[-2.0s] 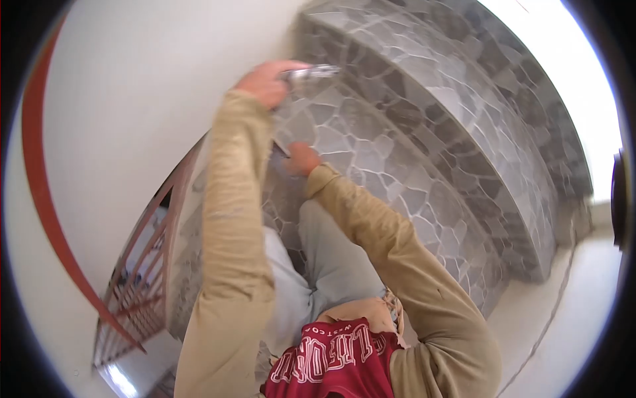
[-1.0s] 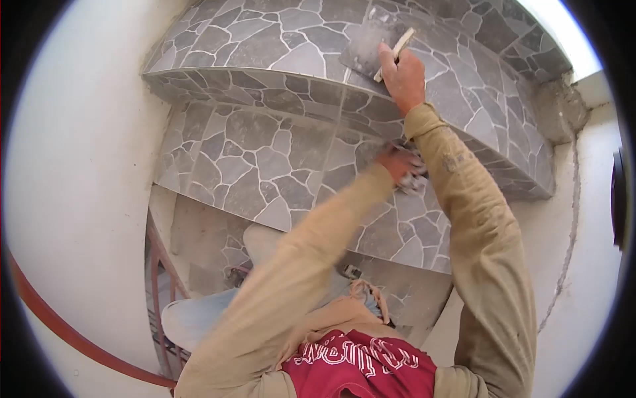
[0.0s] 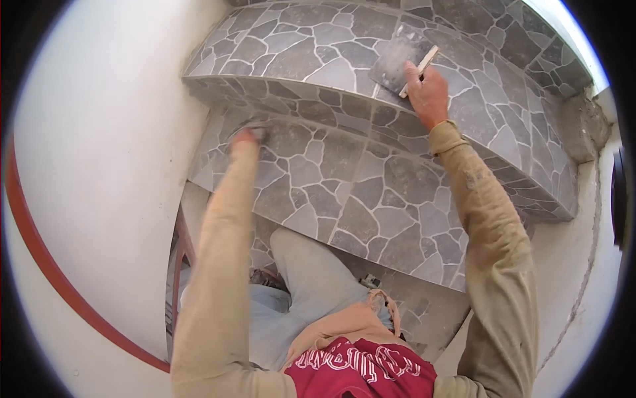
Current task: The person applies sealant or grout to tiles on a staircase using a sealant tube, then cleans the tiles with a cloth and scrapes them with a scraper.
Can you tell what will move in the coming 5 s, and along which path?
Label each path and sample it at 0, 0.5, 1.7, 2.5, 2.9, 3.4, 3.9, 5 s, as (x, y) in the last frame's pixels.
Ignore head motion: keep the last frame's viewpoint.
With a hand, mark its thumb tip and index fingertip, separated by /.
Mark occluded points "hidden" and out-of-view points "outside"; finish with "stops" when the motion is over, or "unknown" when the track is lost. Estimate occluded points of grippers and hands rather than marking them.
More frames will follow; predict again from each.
black and white striped cloth: (252, 132) (400, 165) (314, 142) (177, 196) (190, 195) (196, 200) hidden (203, 185)
metal scraper with wooden handle: (402, 63) (402, 63) (395, 73) (376, 187) (365, 194) (360, 193) (361, 175) (362, 195)
left hand: (257, 135)/(251, 130) (393, 180)/(407, 175) (320, 162)/(325, 142) (169, 203)/(166, 191) (187, 198)/(189, 184) (187, 199)/(190, 185) (193, 195)/(197, 182) (194, 192)/(196, 176)
right hand: (405, 64)/(415, 81) (405, 65)/(416, 79) (409, 66)/(417, 77) (381, 186)/(385, 186) (363, 192)/(369, 188) (359, 188)/(367, 186) (360, 170)/(368, 167) (358, 186)/(365, 178)

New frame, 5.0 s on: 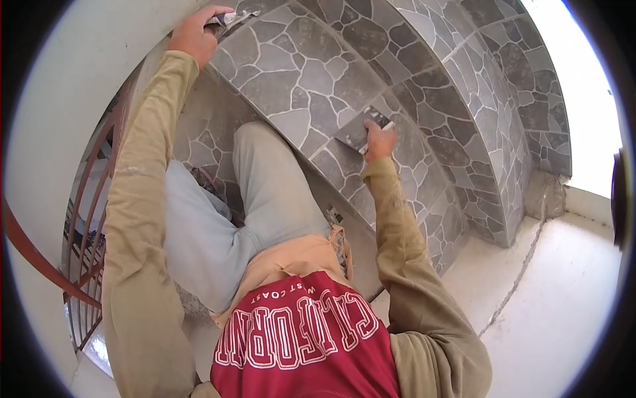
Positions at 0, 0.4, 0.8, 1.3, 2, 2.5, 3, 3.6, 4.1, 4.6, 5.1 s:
black and white striped cloth: (229, 21) (222, 25) (224, 25) (220, 39) (400, 116) (422, 148) (321, 41) (254, 53) (432, 204) (301, 24) (346, 77)
metal scraper with wooden handle: (363, 130) (365, 117) (364, 133) (497, 97) (494, 98) (495, 95) stops
left hand: (212, 23)/(228, 7) (207, 29)/(222, 12) (207, 29)/(222, 13) (210, 48)/(222, 31) (391, 128)/(407, 126) (414, 160)/(427, 158) (318, 52)/(329, 42) (276, 73)/(282, 73) (430, 226)/(435, 224) (305, 33)/(305, 28) (365, 107)/(375, 91)
right hand: (367, 120)/(372, 117) (369, 112)/(375, 113) (368, 122)/(369, 124) (513, 98)/(497, 112) (502, 100)/(490, 114) (500, 96)/(488, 111) (500, 98)/(487, 111) (496, 98)/(485, 112) (496, 95)/(485, 106) (497, 94)/(486, 108) (496, 97)/(485, 111)

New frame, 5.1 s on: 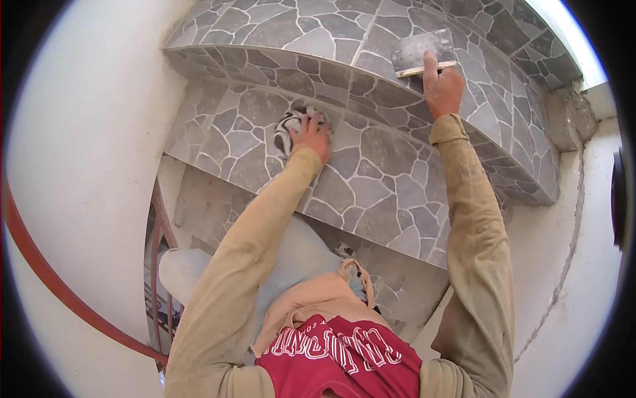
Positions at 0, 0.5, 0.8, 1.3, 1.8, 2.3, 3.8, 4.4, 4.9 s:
black and white striped cloth: (296, 128) (288, 124) (297, 181) (291, 168) (327, 125) (318, 131) (312, 160) (331, 115) (457, 182)
metal scraper with wooden handle: (423, 53) (423, 58) (419, 61) (414, 71) (407, 74) (416, 67) (409, 68) (424, 56) (434, 53)
left hand: (327, 144)/(329, 124) (308, 143)/(320, 126) (304, 211)/(325, 193) (304, 192)/(323, 169) (327, 143)/(344, 122) (325, 157)/(341, 134) (318, 183)/(328, 161) (339, 128)/(343, 118) (459, 204)/(466, 195)

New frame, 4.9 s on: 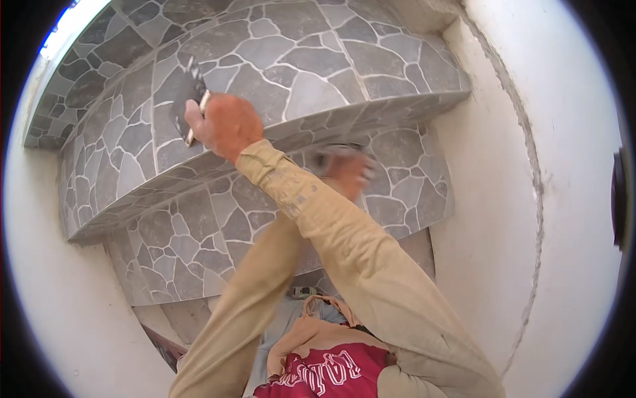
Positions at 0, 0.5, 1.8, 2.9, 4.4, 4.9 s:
black and white striped cloth: (346, 161) (186, 207) (125, 300) (135, 293) (174, 275) (177, 275)
metal scraper with wooden handle: (191, 101) (189, 106) (338, 155) (339, 145) (329, 154) (327, 148)
left hand: (363, 179)/(365, 164) (195, 210)/(192, 198) (128, 310)/(120, 295) (137, 303)/(131, 291) (173, 284)/(169, 272) (175, 286)/(172, 272)
right hand: (192, 108)/(208, 114) (190, 109)/(213, 118) (346, 163)/(337, 153) (348, 153)/(337, 145) (337, 156)/(327, 147) (337, 161)/(324, 150)

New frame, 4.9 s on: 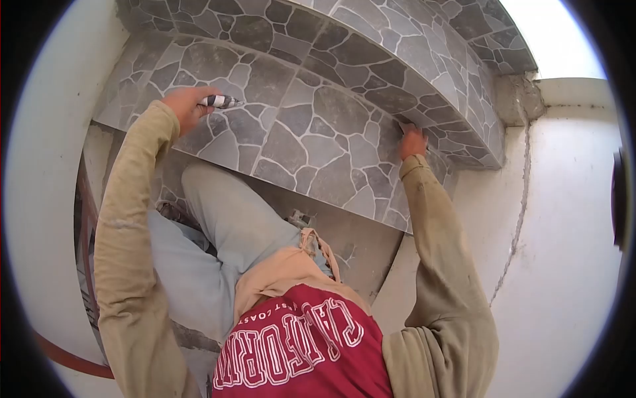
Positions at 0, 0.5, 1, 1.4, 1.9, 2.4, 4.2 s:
black and white striped cloth: (220, 101) (223, 100) (223, 101) (221, 97) (216, 97) (208, 87) hidden
metal scraper with wooden handle: (403, 126) (396, 125) (385, 127) (385, 120) (374, 118) (362, 115) hidden
left hand: (205, 109)/(217, 95) (211, 107)/(220, 93) (213, 109)/(222, 95) (209, 105)/(218, 91) (205, 106)/(213, 94) (198, 96)/(202, 84) unknown
right hand: (403, 139)/(399, 127) (398, 136)/(396, 123) (391, 134)/(388, 122) (389, 127)/(385, 118) (378, 124)/(374, 114) (370, 122)/(369, 114) unknown

